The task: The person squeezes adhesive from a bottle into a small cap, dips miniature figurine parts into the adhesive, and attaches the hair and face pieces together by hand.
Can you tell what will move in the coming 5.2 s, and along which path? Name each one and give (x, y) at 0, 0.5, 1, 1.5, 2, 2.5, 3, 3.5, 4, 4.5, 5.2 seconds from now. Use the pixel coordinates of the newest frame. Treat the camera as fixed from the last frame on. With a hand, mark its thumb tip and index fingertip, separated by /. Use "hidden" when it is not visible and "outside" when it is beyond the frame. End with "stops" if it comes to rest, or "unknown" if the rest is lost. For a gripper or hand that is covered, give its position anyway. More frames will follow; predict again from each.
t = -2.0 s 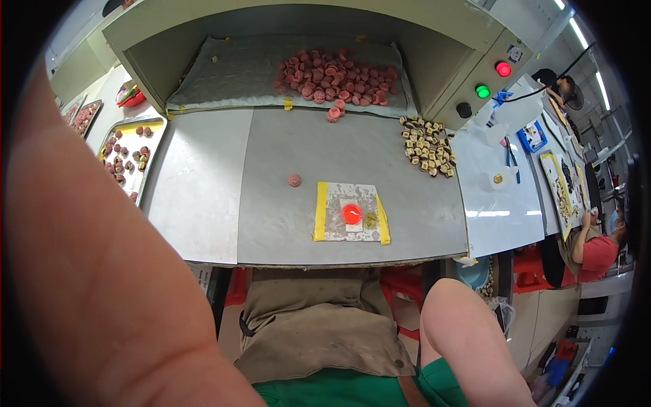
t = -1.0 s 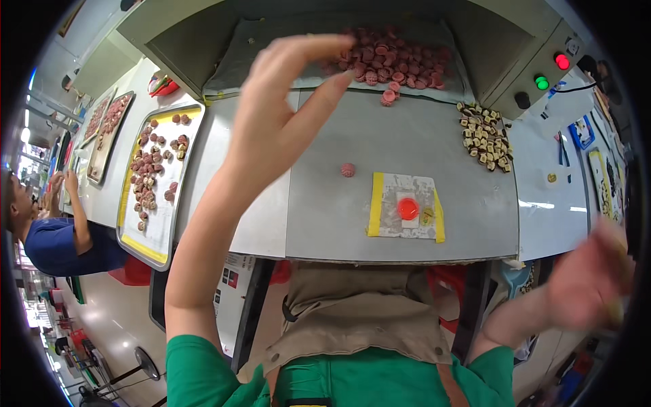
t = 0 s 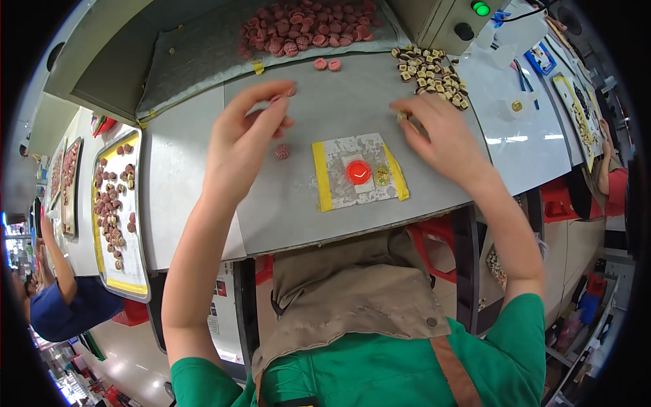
pink figurine hair piece: (277, 101) (310, 172) (303, 175) (315, 181) (331, 184) (345, 200) (350, 202) hidden hidden hidden hidden
pink figurine hair piece: (291, 91) (289, 93) (289, 93) (289, 93) (289, 93) (289, 93) (289, 93) (289, 93) (286, 95) (270, 173) (323, 175)
cream and brown figurine face piece: (402, 117) (407, 132) (395, 137) (350, 180) (342, 184) (354, 201) (355, 206) hidden hidden hidden hidden
cream and brown figurine face piece: hidden hidden hidden hidden hidden hidden hidden hidden hidden (398, 138) (396, 150)
left hand: (285, 110)/(294, 93) (291, 174)/(309, 149) (283, 179)/(303, 155) (301, 187)/(314, 165) (324, 190)/(333, 174) (340, 198)/(332, 167) (356, 213)/(343, 172) (117, 213)/(112, 207) (285, 104)/(285, 89) (247, 176)/(263, 159) (292, 182)/(313, 161)
right hand: (411, 122)/(406, 112) (421, 133)/(412, 120) (406, 145)/(399, 132) (365, 183)/(350, 172) (352, 195)/(344, 174) (342, 215)/(341, 187) (348, 212)/(351, 194) (418, 150)/(416, 139) (403, 82)/(403, 72) (405, 143)/(400, 125) (405, 159)/(399, 147)

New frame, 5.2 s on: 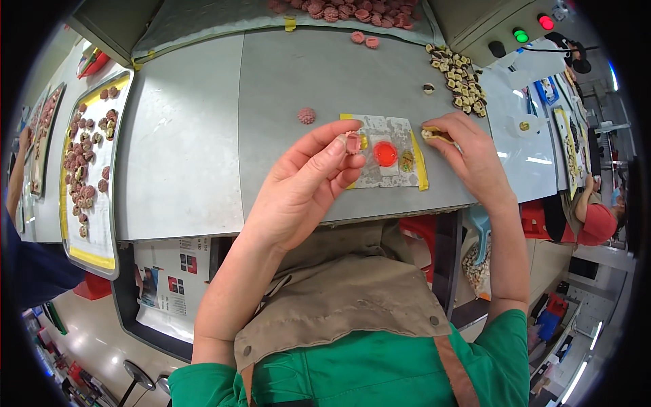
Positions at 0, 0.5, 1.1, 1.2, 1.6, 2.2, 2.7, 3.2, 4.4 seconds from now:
pink figurine hair piece: (306, 116) (306, 116) (306, 116) (306, 116) (306, 116) (306, 116) (317, 109) (349, 129) (356, 138)
pink figurine hair piece: (352, 143) (364, 151) (387, 171) (393, 180) (389, 184) hidden hidden hidden hidden
cream and brown figurine face piece: (427, 134) (389, 151) (397, 175) (403, 184) (400, 187) hidden hidden hidden hidden
cream and brown figurine face piece: (428, 89) (428, 89) (428, 89) (428, 89) (428, 89) (434, 112) (437, 131) (437, 113) (390, 152)
left hand: (332, 142)/(353, 125) (354, 152)/(363, 133) (385, 172)/(382, 151) (391, 179)/(382, 146) (396, 195)/(389, 144) (81, 186)/(73, 180) (323, 114)/(324, 99) (344, 124)/(356, 109) (347, 137)/(357, 116)
right hand: (435, 145)/(431, 131) (397, 163)/(395, 146) (385, 187)/(397, 157) (381, 192)/(395, 161) (382, 190)/(398, 175) (438, 86)/(439, 71) (444, 136)/(441, 125) (449, 114)/(439, 103) (405, 160)/(397, 143)

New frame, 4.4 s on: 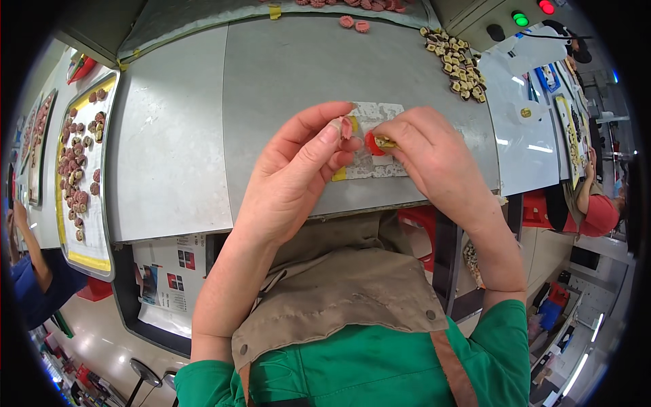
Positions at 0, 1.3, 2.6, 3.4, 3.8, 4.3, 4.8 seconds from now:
pink figurine hair piece: (345, 128) (371, 168) hidden hidden hidden hidden hidden
pink figurine hair piece: (347, 21) (347, 21) (288, 87) (346, 123) (353, 139) (367, 140) (371, 143)
cream and brown figurine face piece: (381, 141) (386, 169) hidden hidden hidden hidden hidden
cream and brown figurine face piece: hidden hidden (437, 117) (429, 123) (385, 145) (391, 136) (385, 147)
left hand: (332, 127)/(344, 104) (385, 180)/(371, 129) (299, 77)/(302, 76) (331, 117)/(351, 105) (335, 130)/(350, 110) (358, 134)/(361, 117) (364, 149)/(364, 129)
right hand: (398, 150)/(388, 132) (371, 178)/(384, 156) (440, 127)/(434, 110) (436, 131)/(435, 116) (397, 152)/(390, 135) (399, 144)/(392, 124) (379, 159)/(392, 134)

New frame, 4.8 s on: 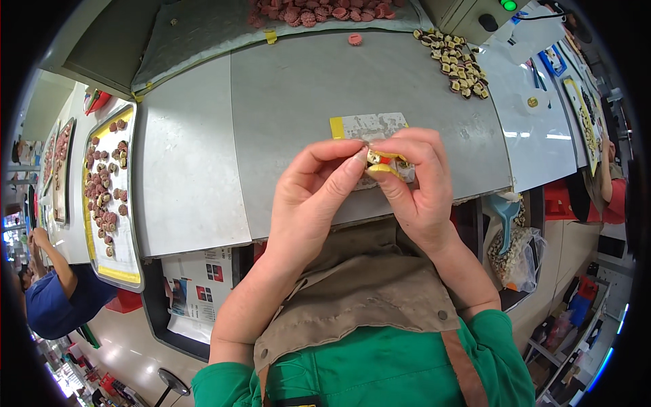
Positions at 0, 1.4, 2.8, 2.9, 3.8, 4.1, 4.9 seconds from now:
pink figurine hair piece: (355, 39) (355, 39) (310, 144) (315, 143) (344, 151) (356, 153) (382, 179)
cream and brown figurine face piece: hidden hidden (433, 116) (432, 116) (387, 152) (382, 149) (389, 186)
left hand: (353, 162)/(354, 143) (278, 169)/(267, 141) (285, 143)/(304, 127) (294, 141)/(314, 124) (326, 155)/(341, 135) (341, 156)/(351, 140) (378, 178)/(369, 145)
right hand: (370, 170)/(378, 145) (377, 174)/(387, 142) (436, 130)/(438, 107) (437, 129)/(438, 107) (404, 154)/(396, 137) (393, 160)/(385, 144) (375, 191)/(382, 162)

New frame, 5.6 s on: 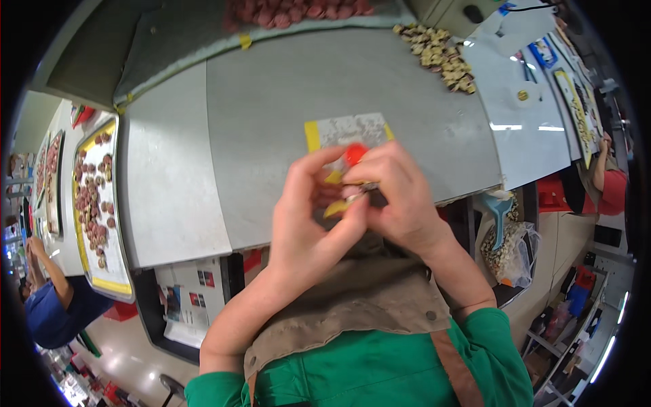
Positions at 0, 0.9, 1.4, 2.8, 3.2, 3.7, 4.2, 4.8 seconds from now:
pink figurine hair piece: hidden hidden (287, 72) (314, 159) (312, 166) (336, 169) (342, 184) hidden
cream and brown figurine face piece: hidden (442, 87) (436, 133) (358, 162) (366, 156) (347, 167) (350, 188) hidden
left hand: (351, 199)/(330, 147) (265, 29)/(251, 16) (295, 79)/(295, 66) (293, 163)/(310, 134) (292, 165)/(309, 142) (329, 182)/(330, 159) (347, 197)/(327, 154) (274, 186)/(268, 162)
right hand: (347, 196)/(356, 173) (449, 98)/(444, 82) (440, 144)/(437, 127) (376, 171)/(364, 155) (378, 168)/(371, 150) (352, 178)/(350, 158) (342, 200)/(349, 172) (351, 191)/(357, 162)

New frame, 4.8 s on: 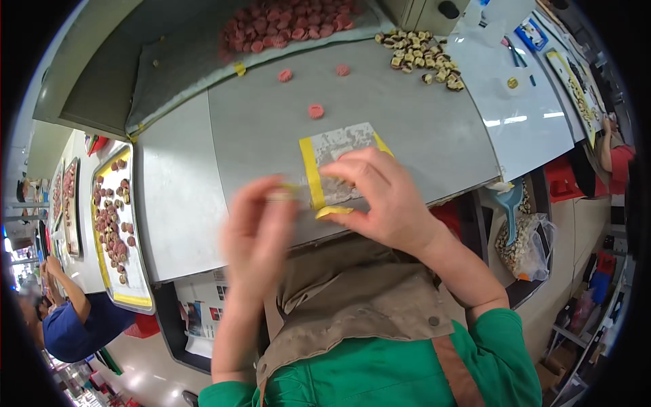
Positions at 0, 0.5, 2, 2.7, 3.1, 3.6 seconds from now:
pink figurine hair piece: (285, 75) (285, 75) (319, 160) (340, 164) (346, 171) (360, 193)
cream and brown figurine face piece: hidden hidden (363, 151) (349, 162) (341, 178) (361, 193)
left hand: (268, 200)/(262, 180) (137, 185)/(128, 175) (287, 172)/(304, 146) (309, 172)/(321, 156) (329, 185)/(326, 162) (359, 202)/(333, 153)
right hand: (339, 198)/(338, 171) (399, 64)/(393, 51) (374, 157)/(370, 141) (355, 169)/(346, 155) (344, 188)/(340, 166) (342, 201)/(347, 179)

